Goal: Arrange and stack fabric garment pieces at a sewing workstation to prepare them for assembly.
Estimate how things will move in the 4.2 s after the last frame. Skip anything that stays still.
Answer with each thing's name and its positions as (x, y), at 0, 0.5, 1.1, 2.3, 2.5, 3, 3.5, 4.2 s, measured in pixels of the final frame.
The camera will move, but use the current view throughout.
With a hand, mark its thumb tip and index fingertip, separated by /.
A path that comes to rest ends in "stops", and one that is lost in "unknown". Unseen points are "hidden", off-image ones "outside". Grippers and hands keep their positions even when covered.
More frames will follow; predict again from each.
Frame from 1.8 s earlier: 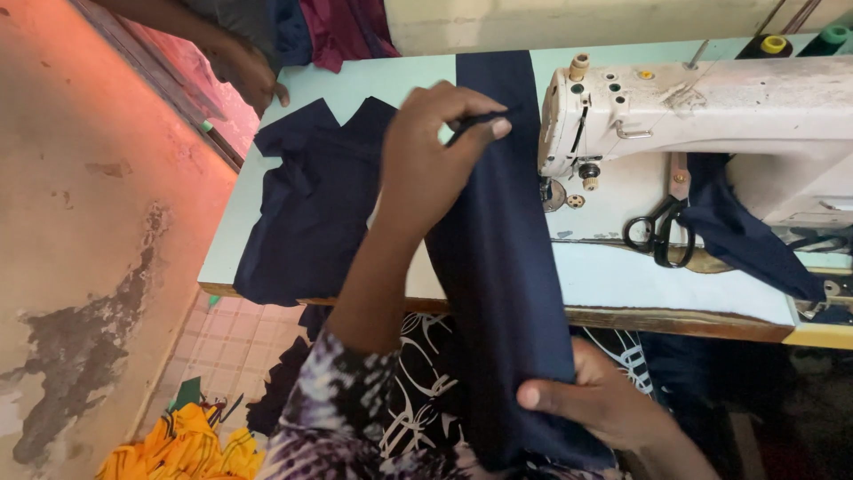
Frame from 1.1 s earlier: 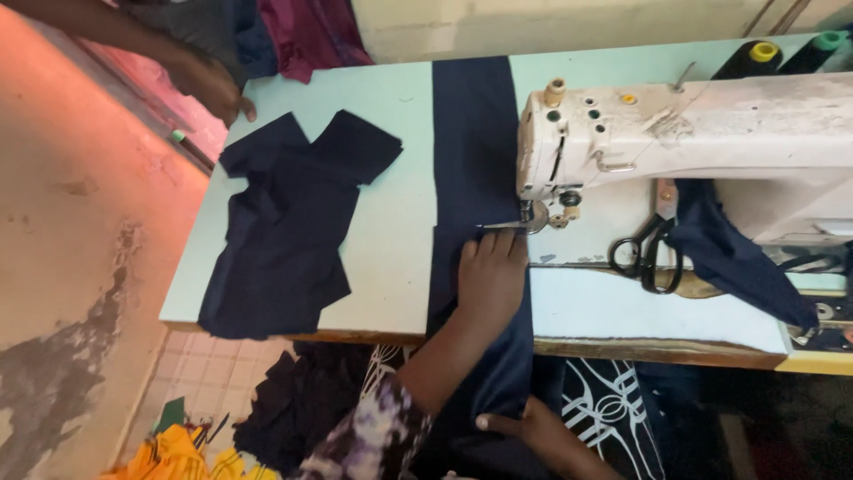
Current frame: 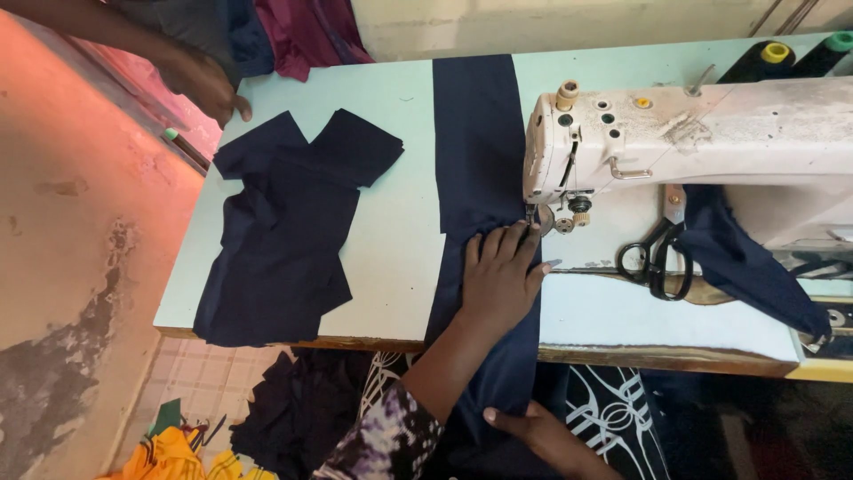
navy fabric strip: (490, 353) (494, 350) (492, 306) (485, 273) (479, 279) (475, 280) (476, 214) (478, 173)
left hand: (546, 264)/(535, 227) (544, 253)/(542, 221) (520, 325)/(519, 286) (495, 360)/(513, 353) (479, 370)/(499, 360) (503, 362)/(511, 337) (519, 305)/(515, 263) (516, 266)/(502, 215)
right hand: (485, 409)/(474, 402) (495, 398)/(485, 386) (491, 395)/(479, 380) (507, 379)/(494, 380) (502, 383)/(503, 379) (505, 390)/(499, 399) (503, 380)/(489, 397) (575, 342)/(572, 330)

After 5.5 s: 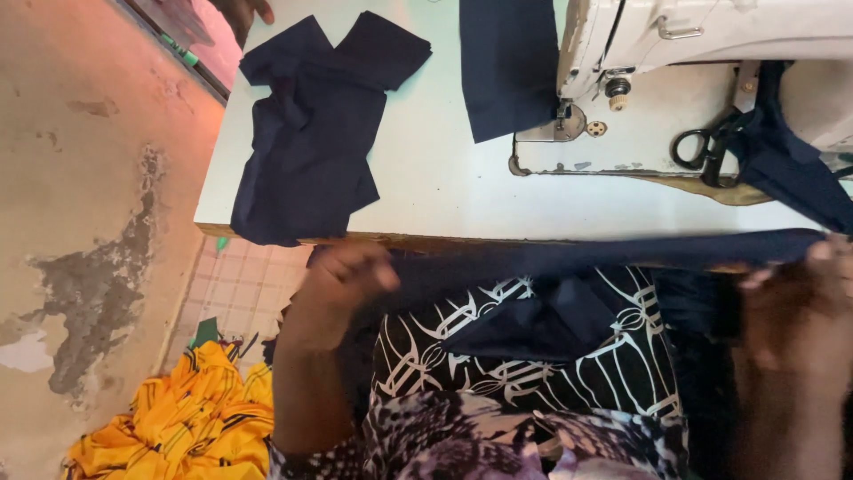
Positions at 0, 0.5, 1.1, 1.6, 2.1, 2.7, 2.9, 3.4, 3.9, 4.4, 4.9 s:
long navy fabric strip: (600, 253) (697, 354) (730, 240) hidden hidden hidden hidden hidden hidden hidden hidden
navy fabric strip: (540, 324) (540, 324) (484, 322) (459, 293) (453, 303) (491, 315) (460, 326) (478, 363) (506, 354) (518, 358) (511, 345)
left hand: (389, 276)/(394, 274) (514, 337)/(505, 305) (416, 294)/(411, 305) (395, 267)/(394, 258) (415, 269)/(419, 262) (443, 259)/(447, 275) (414, 229)/(422, 248) (484, 257)/(493, 266) (498, 274)/(518, 274) (502, 275)/(525, 275) (500, 261)/(510, 263)

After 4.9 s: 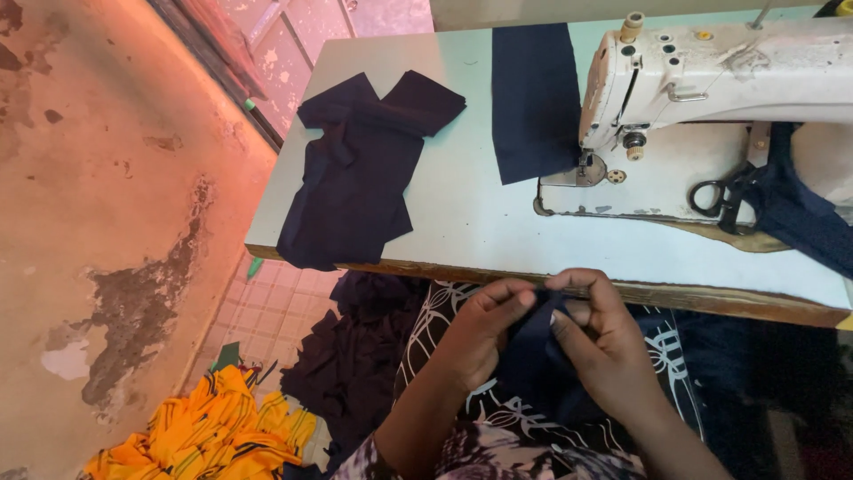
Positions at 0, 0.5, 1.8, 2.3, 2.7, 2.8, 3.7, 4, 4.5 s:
navy fabric strip: (540, 360) (543, 362) (456, 145) (477, 273) (534, 297) (521, 297) (522, 275) (522, 257) (535, 250)
left hand: (527, 293)/(536, 296) (555, 328)/(549, 307) unknown
right hand: (554, 310)/(548, 285) (554, 304)/(548, 301) (500, 257)/(503, 256) (488, 355)/(473, 345) (522, 389)/(509, 380) (517, 385)/(503, 383) (510, 364)/(499, 347) (527, 332)/(508, 343) (540, 324)/(520, 324)

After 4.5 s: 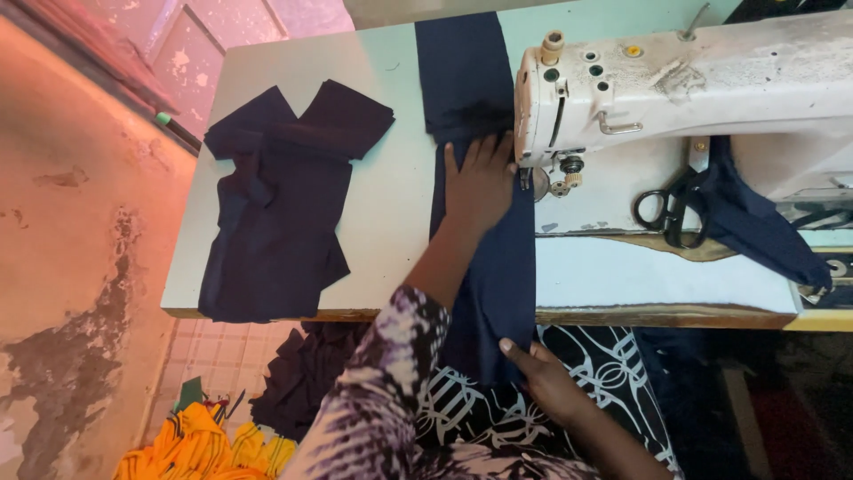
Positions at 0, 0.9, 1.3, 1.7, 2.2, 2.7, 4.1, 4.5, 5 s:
navy fabric strip: (490, 260) (477, 220) (478, 194) (475, 153) (472, 122) stops
navy fabric strip: hidden hidden hidden hidden (290, 231) (284, 236) (481, 400) (504, 426) (458, 358)
left hand: (511, 165)/(509, 135) (514, 309)/(514, 272) (512, 246)/(511, 212) (508, 175)/(506, 149) (430, 202)/(436, 191) (289, 249)/(292, 271) (477, 321)/(447, 356) (511, 361)/(518, 370) (419, 242)/(431, 241)
right hand: (502, 340)/(483, 338) (501, 343)/(512, 379) (502, 330)/(497, 360) (494, 340)/(493, 360) (502, 341)/(503, 360) (494, 351)/(493, 369) (510, 357)/(505, 315) (510, 374)/(498, 317) (503, 379)/(540, 390)

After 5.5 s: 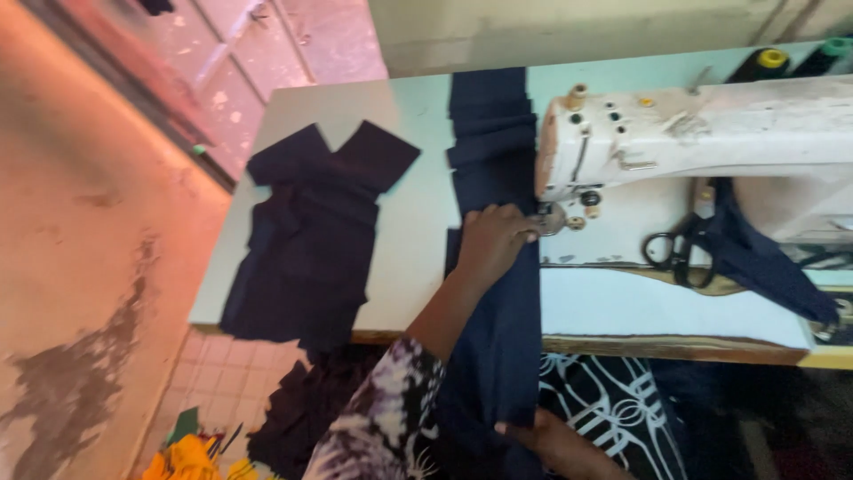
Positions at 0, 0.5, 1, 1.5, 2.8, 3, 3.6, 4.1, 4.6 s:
navy fabric strip: (500, 340) (493, 344) (484, 332) (481, 308) (475, 268) (474, 246) (473, 190) (472, 200) (472, 200)
left hand: (529, 233)/(539, 236) (535, 274)/(529, 241) (533, 264)/(536, 237) (515, 345)/(520, 309) (503, 309)/(506, 280) (502, 271)/(503, 242) (478, 179)/(484, 167) (327, 295)/(319, 302) (329, 280)/(334, 291)
right hand: (496, 426)/(484, 415) (487, 409)/(472, 399) (484, 401)/(478, 393) (484, 395)/(470, 389) (503, 356)/(475, 390) (499, 357)/(473, 390) (485, 378)/(475, 393) (482, 379)/(477, 395) (486, 390)/(476, 399)

